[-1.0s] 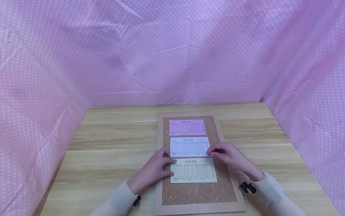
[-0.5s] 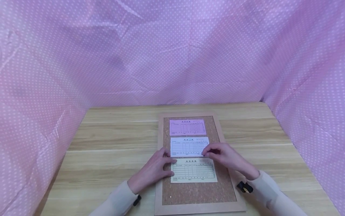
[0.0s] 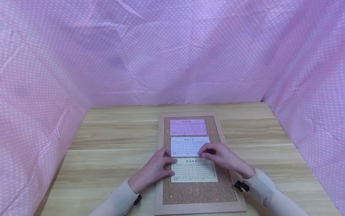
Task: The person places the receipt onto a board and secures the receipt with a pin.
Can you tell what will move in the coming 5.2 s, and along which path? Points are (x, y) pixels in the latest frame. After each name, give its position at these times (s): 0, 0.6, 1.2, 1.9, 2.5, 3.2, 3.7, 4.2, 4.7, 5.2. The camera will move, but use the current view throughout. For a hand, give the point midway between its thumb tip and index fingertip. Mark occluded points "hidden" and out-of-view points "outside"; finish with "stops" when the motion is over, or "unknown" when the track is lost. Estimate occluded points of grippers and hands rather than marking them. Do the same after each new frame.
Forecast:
small push pin: (199, 156) (195, 158) (193, 158) stops
right hand: (199, 158) (195, 159) (193, 160) stops

